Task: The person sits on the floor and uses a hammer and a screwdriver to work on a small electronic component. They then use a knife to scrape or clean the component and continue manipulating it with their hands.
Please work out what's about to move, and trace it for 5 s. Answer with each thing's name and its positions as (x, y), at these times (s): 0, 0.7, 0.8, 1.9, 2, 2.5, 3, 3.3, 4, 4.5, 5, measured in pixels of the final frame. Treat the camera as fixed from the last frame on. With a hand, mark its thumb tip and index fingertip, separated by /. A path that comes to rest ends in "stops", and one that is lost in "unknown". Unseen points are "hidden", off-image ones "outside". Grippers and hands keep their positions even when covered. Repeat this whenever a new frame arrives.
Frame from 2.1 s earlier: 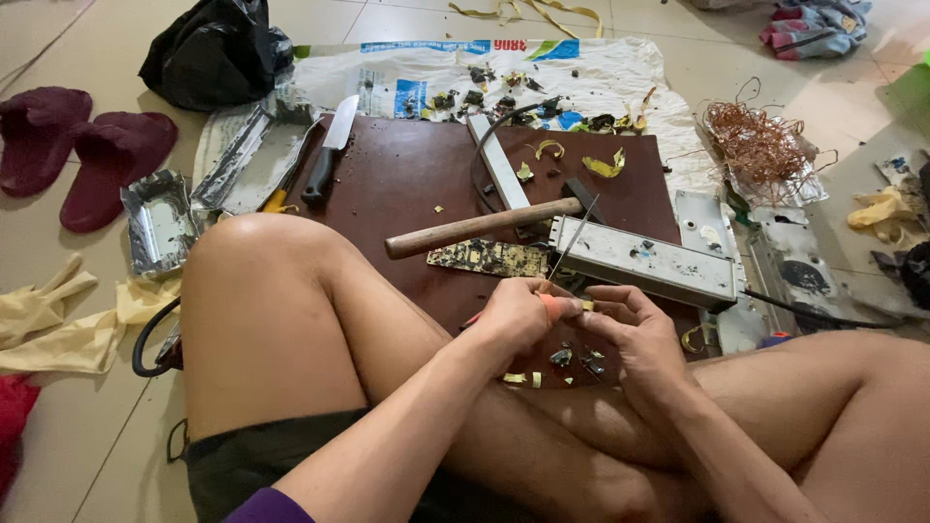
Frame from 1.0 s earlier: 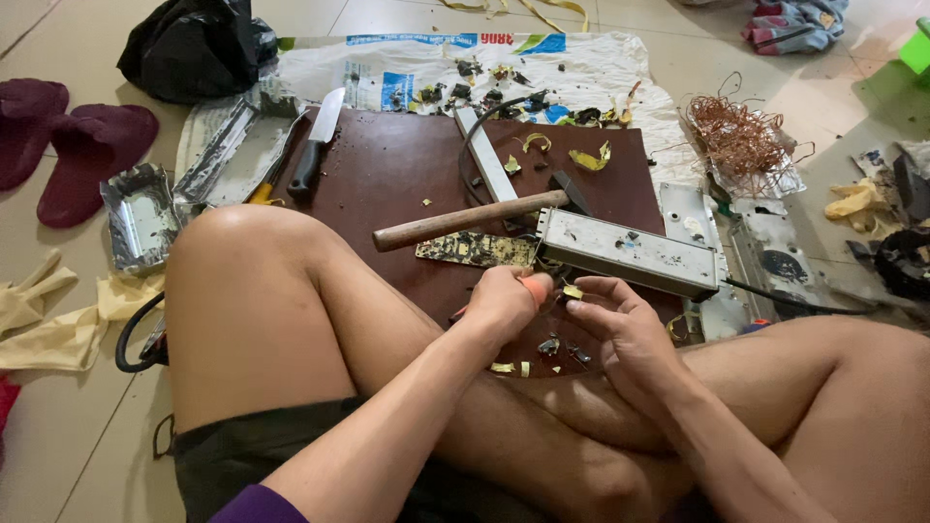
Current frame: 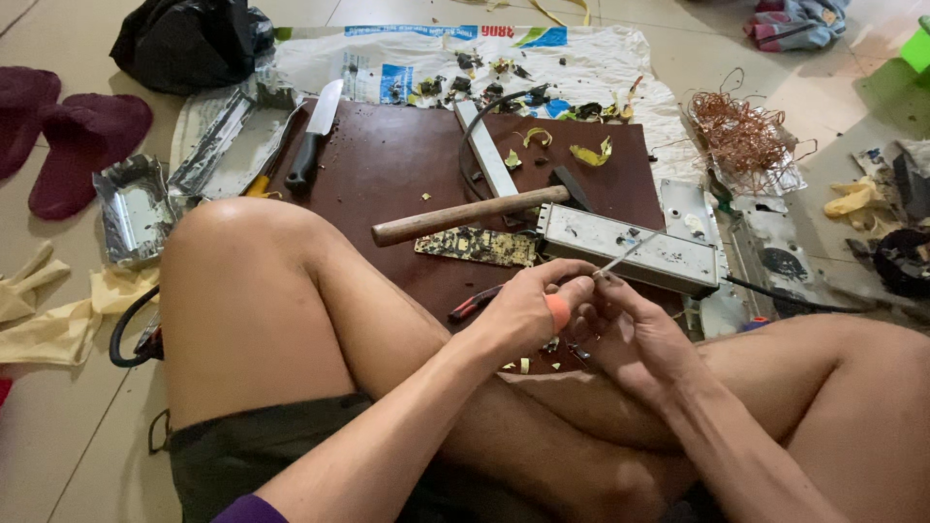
right hand: (600, 283)/(587, 275) (598, 276)/(599, 270) (597, 274)/(597, 269) (595, 280)/(595, 274) (597, 282)/(597, 276) (600, 278)/(601, 276) (596, 280)/(598, 278) (597, 280)/(599, 274) (594, 280)/(598, 273) (600, 280)/(605, 280) (598, 281)/(602, 280)

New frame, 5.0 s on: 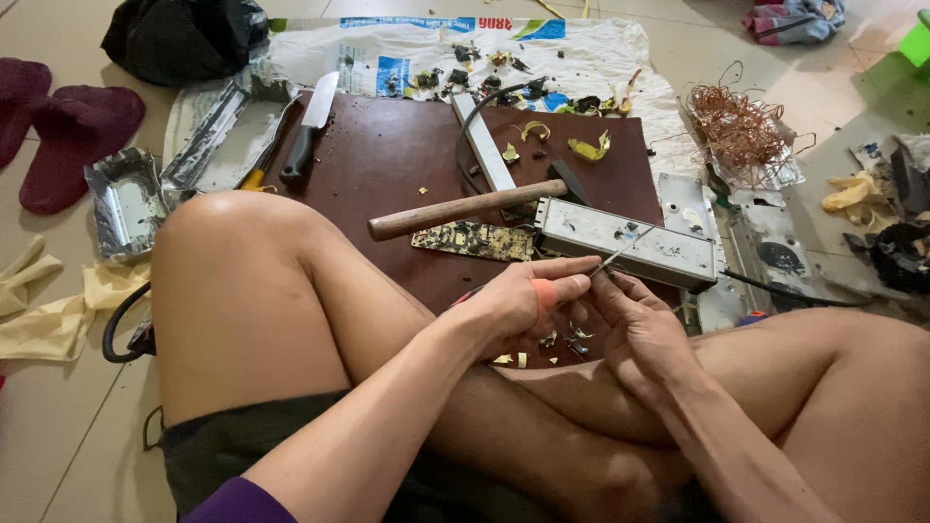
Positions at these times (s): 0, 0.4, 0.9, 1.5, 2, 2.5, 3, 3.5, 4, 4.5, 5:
thin knife with orange-brown handle: (600, 267) (587, 260) (579, 253) (576, 253) (581, 254) (563, 245) (553, 239) (566, 243) (564, 240) (579, 252) (599, 275)
left hand: (584, 281)/(595, 256) (573, 268)/(587, 252) (570, 263)/(585, 251) (568, 260)/(577, 247) (568, 262)/(582, 248) (554, 252)/(565, 241) (547, 246)/(556, 236) (560, 246)/(568, 259) (559, 257)/(564, 275) (583, 265)/(590, 266) (594, 287)/(594, 257)
right hand: (593, 275)/(597, 274) (587, 271)/(592, 266) (587, 279)/(592, 266) (598, 274)/(590, 269) (605, 272)/(598, 265) (611, 265)/(596, 269) (614, 271)/(607, 266) (607, 274)/(607, 261) (601, 279)/(602, 268) (610, 270)/(600, 258) (611, 268)/(589, 270)

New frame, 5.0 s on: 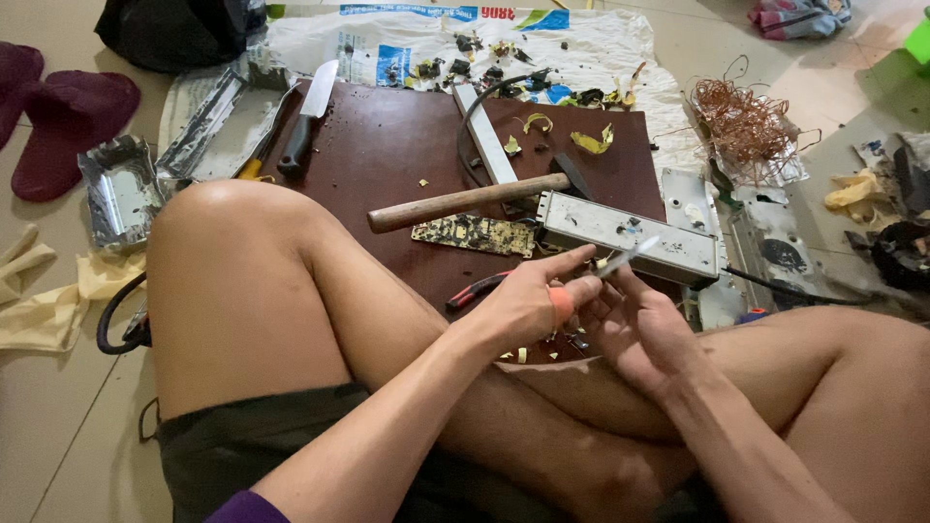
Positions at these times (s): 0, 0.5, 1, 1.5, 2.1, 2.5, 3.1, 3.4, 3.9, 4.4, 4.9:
left hand: (599, 283)/(599, 252) (604, 295)/(605, 261) (598, 286)/(603, 259) (599, 274)/(603, 259) (601, 269)/(603, 254) (598, 281)/(600, 257) (606, 290)/(610, 263) (600, 277)/(606, 262) (599, 278)/(602, 267) stops
right hand: (616, 264)/(593, 265) (620, 266)/(602, 272) (615, 271)/(600, 267) (612, 268)/(602, 259) (615, 266)/(608, 262) (617, 261)/(612, 265) (619, 262)/(613, 267) stops

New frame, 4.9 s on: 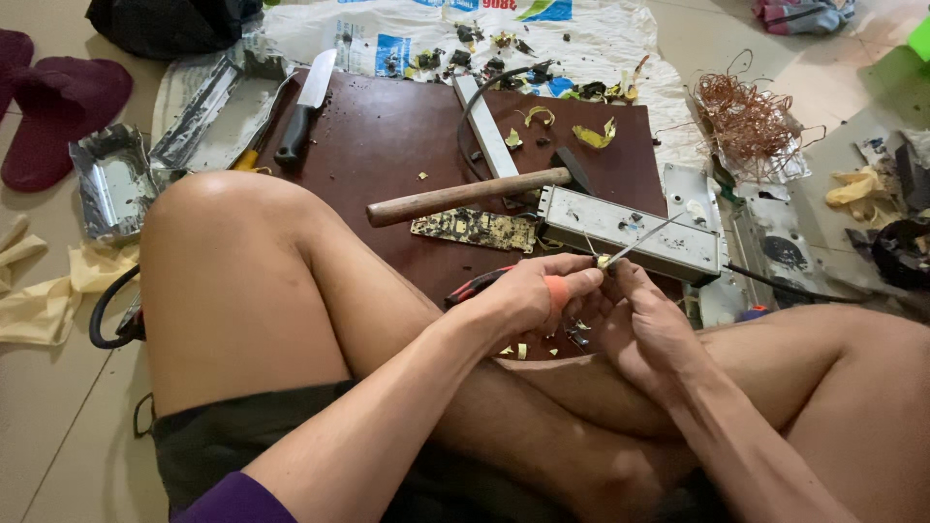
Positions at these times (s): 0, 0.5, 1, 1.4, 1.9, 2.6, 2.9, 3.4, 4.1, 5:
thin knife with orange-brown handle: (610, 261) (607, 262) (591, 243) (609, 271) (607, 268) (564, 222) (558, 229) (574, 255) (567, 261) (593, 257)
small yellow-taped coil component: (606, 263) (606, 264) (606, 267) (612, 268) (612, 269) (595, 277) (591, 277) (587, 276) (578, 278) (599, 271)
left hand: (602, 279)/(606, 269) (602, 276)/(608, 267) (582, 257)/(587, 231) (602, 285)/(606, 259) (598, 284)/(607, 260) (568, 246)/(579, 229) (572, 265)/(563, 249) (573, 283)/(572, 277) (565, 285)/(558, 294) (582, 266)/(588, 246)
right hand: (619, 261)/(614, 271) (619, 262)/(616, 271) (619, 260)/(612, 270) (623, 263)/(617, 276) (619, 264)/(614, 273) (611, 270)/(609, 275) (603, 268)/(600, 277) (597, 268)/(594, 273) (585, 273)/(577, 281) (605, 273)/(602, 268)

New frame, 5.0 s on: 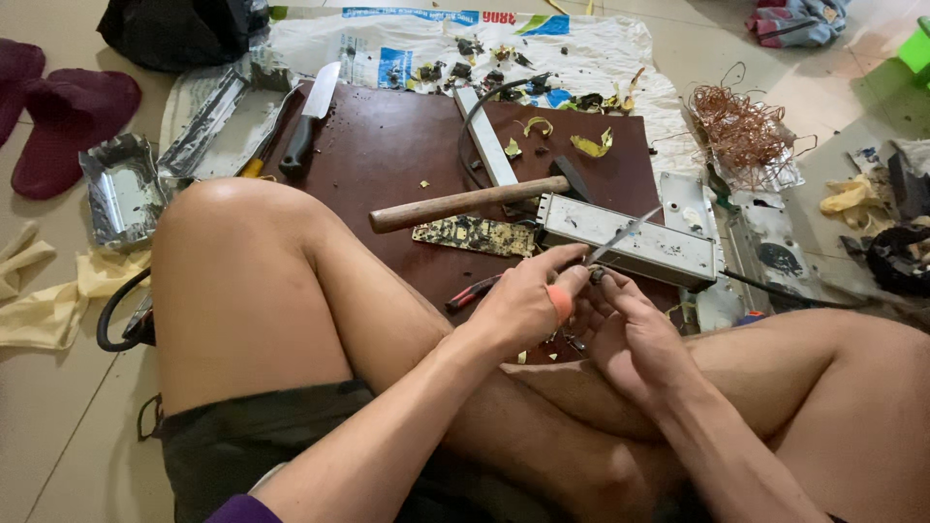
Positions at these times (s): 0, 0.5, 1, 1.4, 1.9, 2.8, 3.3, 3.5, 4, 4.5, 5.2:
thin knife with orange-brown handle: (590, 260) (599, 273) (597, 272) (586, 267) (579, 248) (557, 249) (537, 245) (538, 245) (541, 249) (539, 250) (538, 257)
small yellow-taped coil component: (596, 275) (602, 270) (600, 274) (586, 271) (584, 281) (568, 281) (560, 277) (552, 284) (566, 290) stops
left hand: (579, 269)/(585, 250) (592, 285)/(599, 261) (589, 284)/(602, 265) (578, 280)/(589, 263) (585, 255)/(577, 248) (570, 280)/(565, 281) (564, 270)/(551, 275) (563, 273)/(549, 279) (579, 289)/(565, 289) (578, 290)/(570, 292) (581, 283)/(562, 302)
right hand: (602, 277)/(599, 273) (613, 271)/(604, 268) (602, 270)/(599, 273) (597, 269)/(593, 268) (590, 278)/(587, 269) (566, 288)/(565, 270) (555, 274)/(561, 270) (557, 284)/(558, 286) (566, 290)/(560, 294) (578, 297)/(572, 300) (585, 278)/(572, 284)

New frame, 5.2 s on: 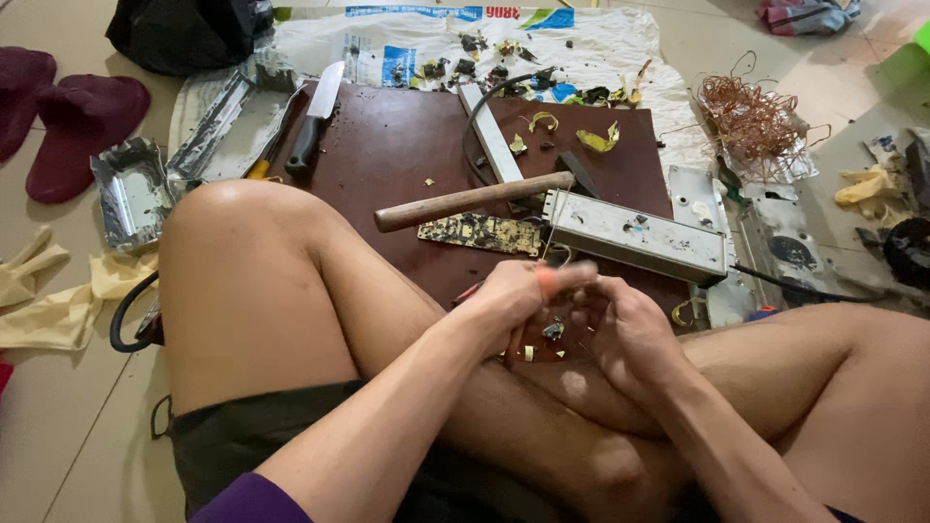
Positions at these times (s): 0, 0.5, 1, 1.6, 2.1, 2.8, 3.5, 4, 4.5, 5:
thin knife with orange-brown handle: (543, 254) (531, 247) (536, 247) (535, 242) (529, 250) (524, 248) (547, 243) (611, 267) (599, 245) (610, 274)
small yellow-taped coil component: (577, 285) (561, 271) (568, 272) (567, 275) (571, 282) (562, 265) (582, 270) (606, 280) (592, 273) (604, 271)
left hand: (587, 281)/(569, 300) (571, 265)/(561, 279) (568, 262)/(563, 272) (567, 267)/(564, 264) (581, 284)/(564, 288) (575, 242)/(557, 256) (568, 247)/(568, 274) (605, 277)/(604, 261) (602, 241)/(602, 225) (608, 286)/(614, 260)
right hand: (591, 275)/(579, 281) (594, 282)/(587, 284) (640, 244)/(592, 271) (574, 273)/(568, 282) (574, 283)/(567, 289) (591, 303)/(598, 260) (562, 278)/(586, 265) (585, 295)/(598, 271) (596, 272)/(612, 263) (611, 273)/(607, 264)

